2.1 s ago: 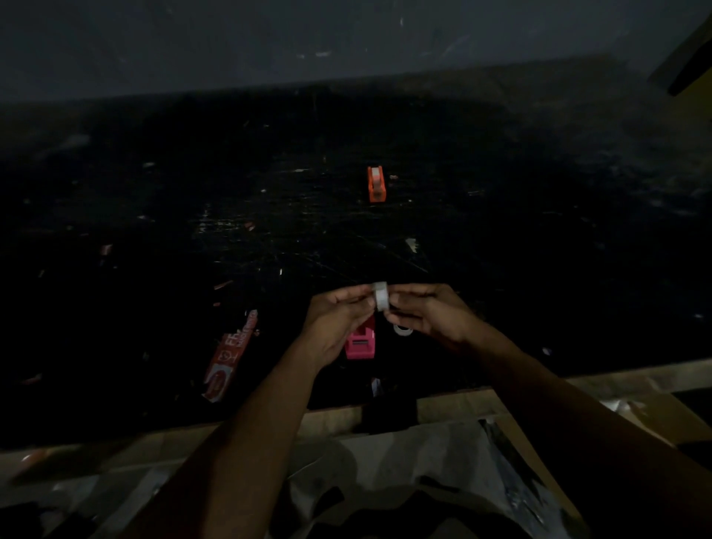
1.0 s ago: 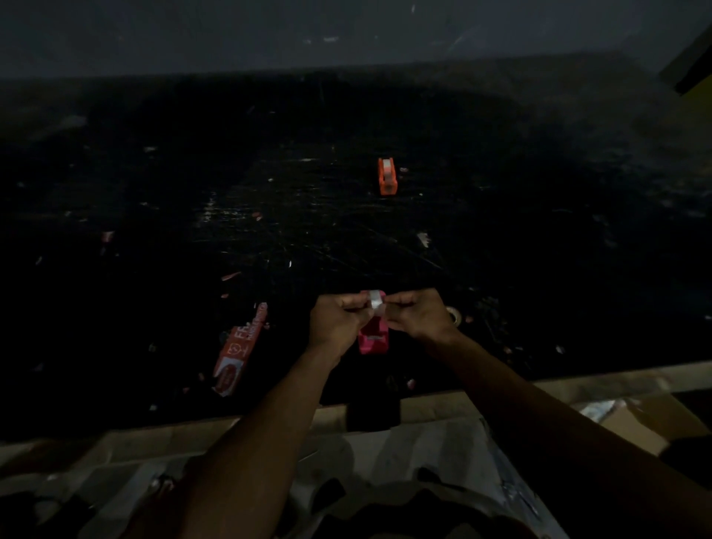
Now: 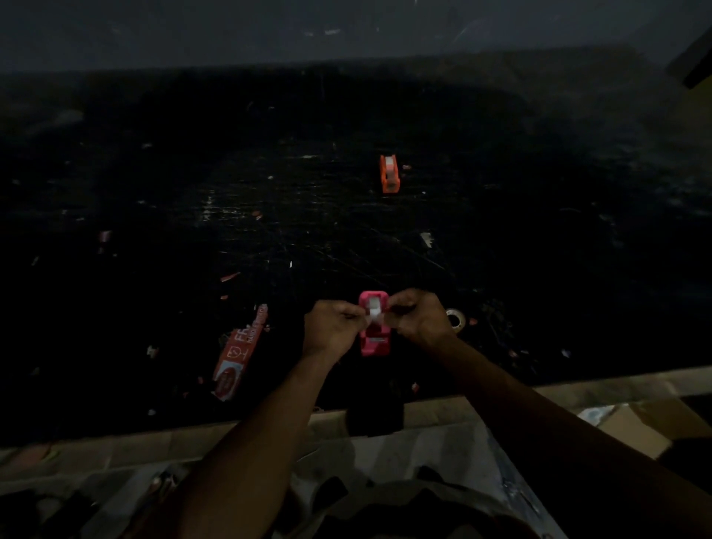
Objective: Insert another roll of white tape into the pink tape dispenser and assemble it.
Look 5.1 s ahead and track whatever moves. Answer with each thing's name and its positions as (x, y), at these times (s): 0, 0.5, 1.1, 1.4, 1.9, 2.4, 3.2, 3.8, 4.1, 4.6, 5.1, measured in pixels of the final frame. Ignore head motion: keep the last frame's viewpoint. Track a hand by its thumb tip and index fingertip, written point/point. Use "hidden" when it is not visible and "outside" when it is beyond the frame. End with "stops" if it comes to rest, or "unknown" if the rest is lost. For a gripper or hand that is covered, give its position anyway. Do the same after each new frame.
white tape roll on spindle: (374, 307) (374, 308) (374, 308) (374, 307) (375, 306) (386, 285) (339, 203) (344, 176) stops
pink tape dispenser: (375, 325) (375, 325) (375, 325) (375, 319) (375, 319) (389, 297) (340, 210) (343, 183) stops
left hand: (372, 318)/(365, 313) (371, 321)/(370, 300) (370, 320)/(368, 298) (376, 315)/(359, 290) (377, 312)/(366, 298) (397, 289)/(384, 269) (341, 193)/(333, 186) (341, 169)/(335, 166) (342, 169)/(336, 165) (334, 177)/(334, 167) (331, 177)/(338, 172)
right hand: (374, 318)/(384, 308) (374, 323)/(373, 302) (375, 319)/(372, 303) (375, 318)/(379, 288) (374, 315)/(375, 293) (391, 293)/(390, 276) (333, 194)/(335, 191) (339, 167)/(340, 167) (341, 167)/(344, 167) (344, 169)/(339, 160) (346, 161)/(343, 168)

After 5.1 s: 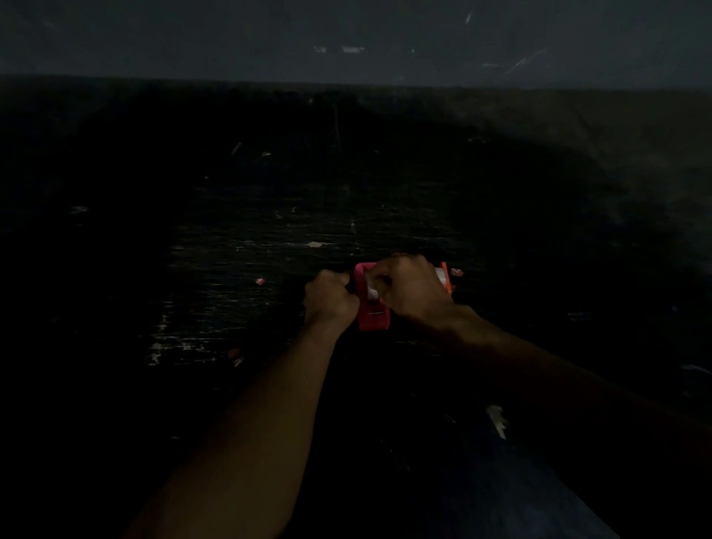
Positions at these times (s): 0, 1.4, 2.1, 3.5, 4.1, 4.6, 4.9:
left hand: (352, 297)/(362, 285) (359, 293)/(351, 272) (359, 297)/(354, 276) (360, 298)/(357, 282) (355, 299)/(346, 284) (408, 413)/(407, 389) outside
right hand: (378, 282)/(372, 289) (389, 344)/(396, 344) (377, 350)/(384, 346) (371, 331)/(381, 295) (394, 318)/(397, 295) (475, 426)/(475, 386) outside

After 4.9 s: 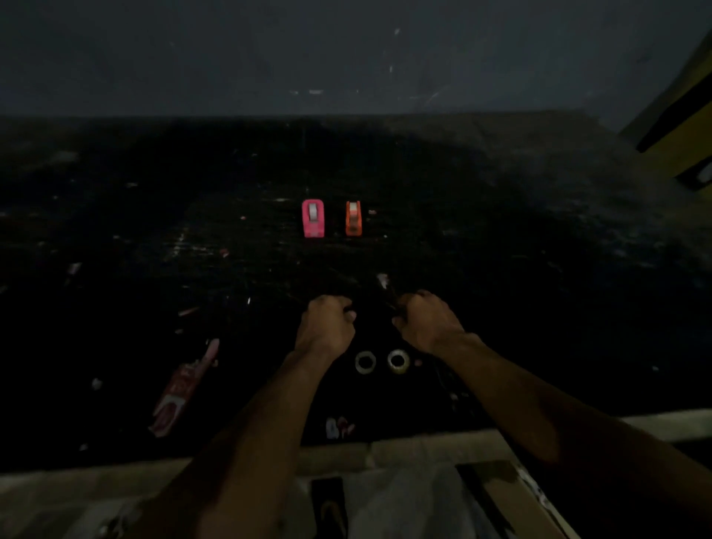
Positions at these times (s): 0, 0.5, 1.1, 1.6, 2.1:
small white tape ring: (366, 362) (367, 362) (352, 337) (271, 257) (241, 230)
small yellowish tape ring: (398, 360) (398, 360) (393, 336) (322, 259) (276, 228)
left hand: (351, 312)/(349, 301) (372, 372)/(358, 335) (357, 346)/(348, 324) (274, 265)/(264, 249) (242, 232)/(237, 223)
right hand: (392, 320)/(398, 306) (395, 367)/(404, 347) (387, 343)/(396, 326) (317, 273)/(324, 252) (269, 231)/(277, 226)

